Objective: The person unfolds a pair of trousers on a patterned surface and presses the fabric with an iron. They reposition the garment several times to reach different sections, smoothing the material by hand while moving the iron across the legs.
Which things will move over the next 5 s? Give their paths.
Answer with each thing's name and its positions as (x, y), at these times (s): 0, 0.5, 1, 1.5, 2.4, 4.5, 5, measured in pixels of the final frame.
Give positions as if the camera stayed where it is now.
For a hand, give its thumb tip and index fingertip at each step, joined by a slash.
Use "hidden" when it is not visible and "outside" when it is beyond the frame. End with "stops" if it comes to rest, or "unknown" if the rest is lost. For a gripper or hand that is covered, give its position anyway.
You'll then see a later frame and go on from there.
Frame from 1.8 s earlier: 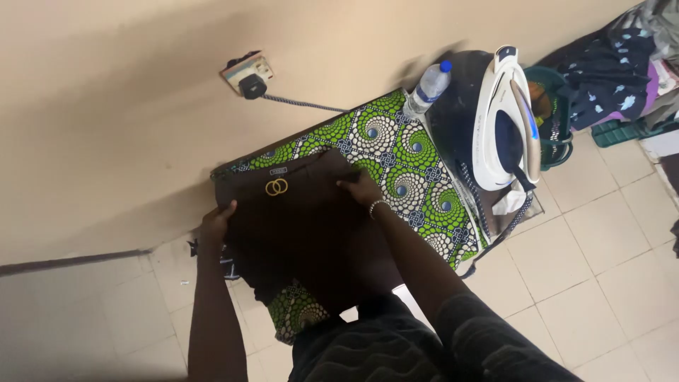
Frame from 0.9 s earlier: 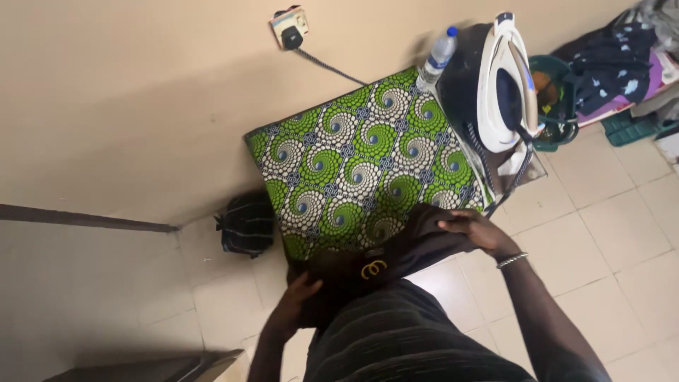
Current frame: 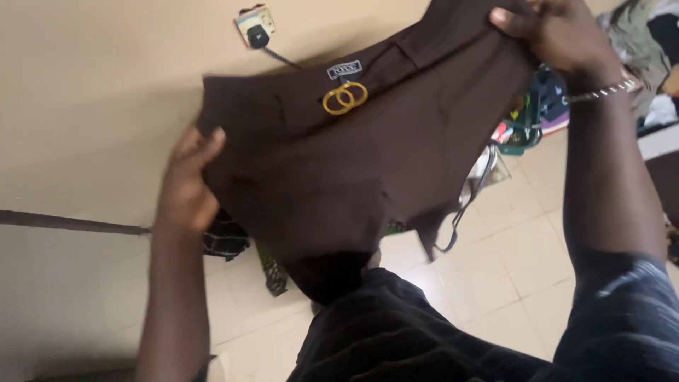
dark brown trousers: (361, 154) (342, 81) (329, 122) (322, 142) (321, 142) (309, 110) (319, 140)
left hand: (223, 131)/(229, 103) (250, 51)/(240, 37) (278, 137)/(262, 127) (301, 230)/(297, 231) (292, 188)/(293, 182) (240, 65)/(245, 70) (270, 223)/(273, 214)
right hand: (503, 18)/(511, 21) outside (380, 64)/(382, 57) (330, 222)/(336, 215) (321, 190)/(321, 186) (327, 54)/(319, 61) (360, 203)/(358, 204)

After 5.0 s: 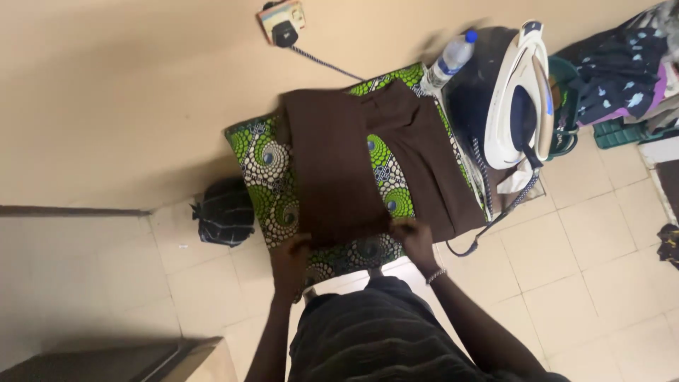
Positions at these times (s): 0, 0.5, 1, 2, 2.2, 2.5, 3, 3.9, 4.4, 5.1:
dark brown trousers: (355, 159) (352, 173) (347, 171) (339, 149) (341, 147) (345, 156) (344, 165) (349, 174) (349, 170) (346, 169)
left hand: (304, 245)/(306, 235) (304, 270)/(305, 265) (295, 133)/(288, 133) (282, 102)/(273, 107) (287, 117)/(275, 120) (304, 204)/(294, 207) (308, 250)/(301, 254) (309, 264)/(299, 248) (308, 266)/(307, 253) (307, 261)/(300, 249)
right hand: (394, 225)/(391, 226) (383, 242)/(386, 242) (343, 138)/(355, 136) (346, 94)/(352, 92) (350, 111)/(351, 108) (363, 197)/(371, 191) (370, 241)/(378, 240) (381, 256)/(380, 250) (382, 258)/(382, 246) (374, 234)/(383, 234)

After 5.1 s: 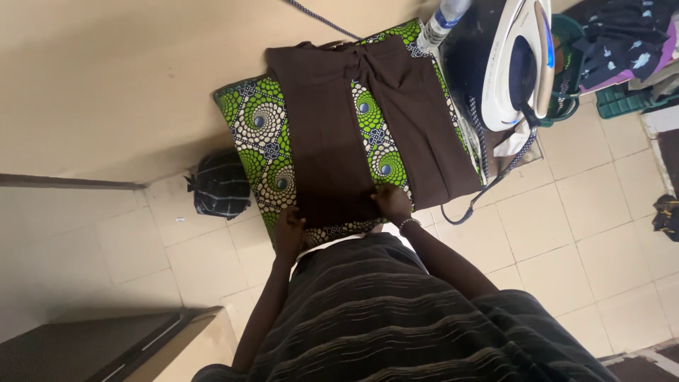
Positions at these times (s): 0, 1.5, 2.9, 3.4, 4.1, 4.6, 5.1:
left hand: (304, 221)/(297, 210) (301, 158)/(295, 153) (293, 118)/(293, 117) (286, 116)/(285, 114) (292, 105)/(291, 117) (294, 100)/(288, 106) (293, 97)/(281, 102)
right hand: (372, 194)/(380, 194) (363, 137)/(370, 131) (351, 107)/(357, 107) (357, 99)/(361, 101) (349, 98)/(358, 97) (348, 98)/(355, 94) (350, 91)/(354, 88)

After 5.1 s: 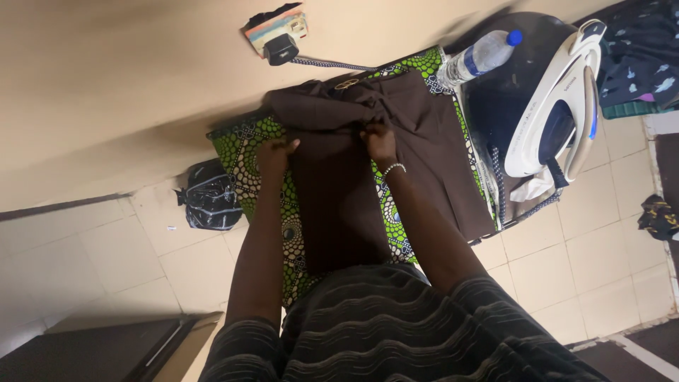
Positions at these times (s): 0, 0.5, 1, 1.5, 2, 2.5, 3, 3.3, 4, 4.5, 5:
steam iron with blue light: (570, 122) (570, 122) (570, 122) (570, 122) (567, 140) (400, 235) (356, 238) (348, 206) (349, 242) (354, 226) (346, 197)
left hand: (299, 143)/(285, 144) (307, 168)/(286, 152) (345, 251)/(334, 224) (356, 278)/(350, 250) (350, 288)/(339, 266) (317, 288)/(306, 273) (308, 290)/(301, 274) (297, 283)/(285, 269) (290, 263)/(284, 260) (291, 264)/(285, 261) (289, 262)/(280, 263)
right hand: (362, 133)/(367, 127) (358, 165)/(373, 138) (358, 245)/(365, 215) (524, 182)/(577, 172) (570, 167)/(596, 155) (404, 262)/(403, 240) (338, 245)/(355, 222) (328, 208)/(346, 187) (329, 243)/(347, 223) (340, 223)/(363, 208) (336, 195)/(360, 179)

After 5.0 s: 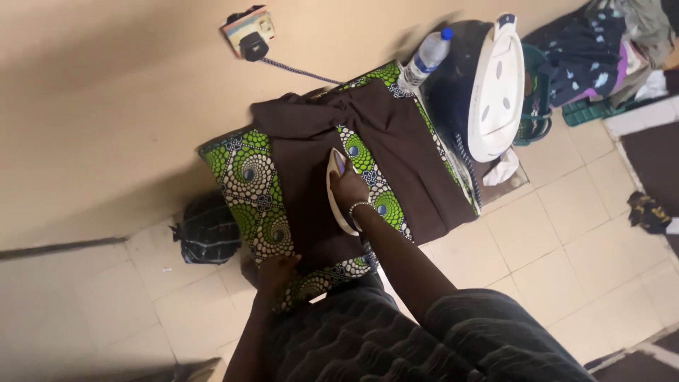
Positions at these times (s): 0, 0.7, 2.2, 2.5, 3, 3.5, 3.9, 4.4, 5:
steam iron with blue light: (343, 191) (340, 225) (330, 162) (329, 161) (331, 208) (339, 218) (352, 237) (348, 240) (325, 245)
left hand: (299, 259)/(291, 265) (307, 172)/(309, 164) (303, 139)/(316, 112) (275, 163)/(266, 151) (275, 180)/(266, 175) (290, 241)/(280, 243) (291, 258)/(283, 259) (293, 261)/(286, 261) (296, 261)/(286, 260)
right hand: (333, 174)/(351, 160) (331, 212)/(353, 198) (321, 142)/(342, 131) (318, 143)/(337, 130) (318, 197)/(332, 176) (329, 205)/(346, 189) (340, 224)/(358, 206) (336, 228)/(352, 209) (309, 236)/(326, 214)

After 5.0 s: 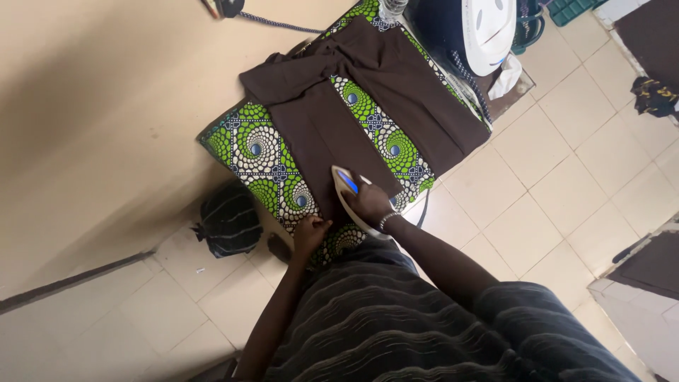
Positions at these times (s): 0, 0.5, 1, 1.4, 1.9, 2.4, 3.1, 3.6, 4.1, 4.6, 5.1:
steam iron with blue light: (359, 199) (338, 184) (325, 173) (336, 190) (313, 146) (321, 155) (323, 189) (343, 206) (343, 153) (352, 154) (345, 141)
left hand: (331, 223)/(321, 224) (334, 225)/(324, 225) (294, 178)/(293, 185) (290, 122)/(280, 126) (288, 146)/(286, 153) (341, 228)/(338, 234) (295, 194)/(293, 192) (301, 178)/(301, 167) (325, 199)/(315, 176) (339, 203)/(306, 156) (335, 204)/(305, 156)
right hand: (343, 193)/(352, 169) (321, 172)/(330, 146) (309, 163)/(323, 141) (318, 186)/(329, 160) (297, 143)/(310, 122) (302, 149)/(312, 126) (308, 183)/(318, 157) (331, 209)/(335, 182) (328, 141)/(341, 119) (339, 151)/(345, 129) (328, 130)/(337, 106)

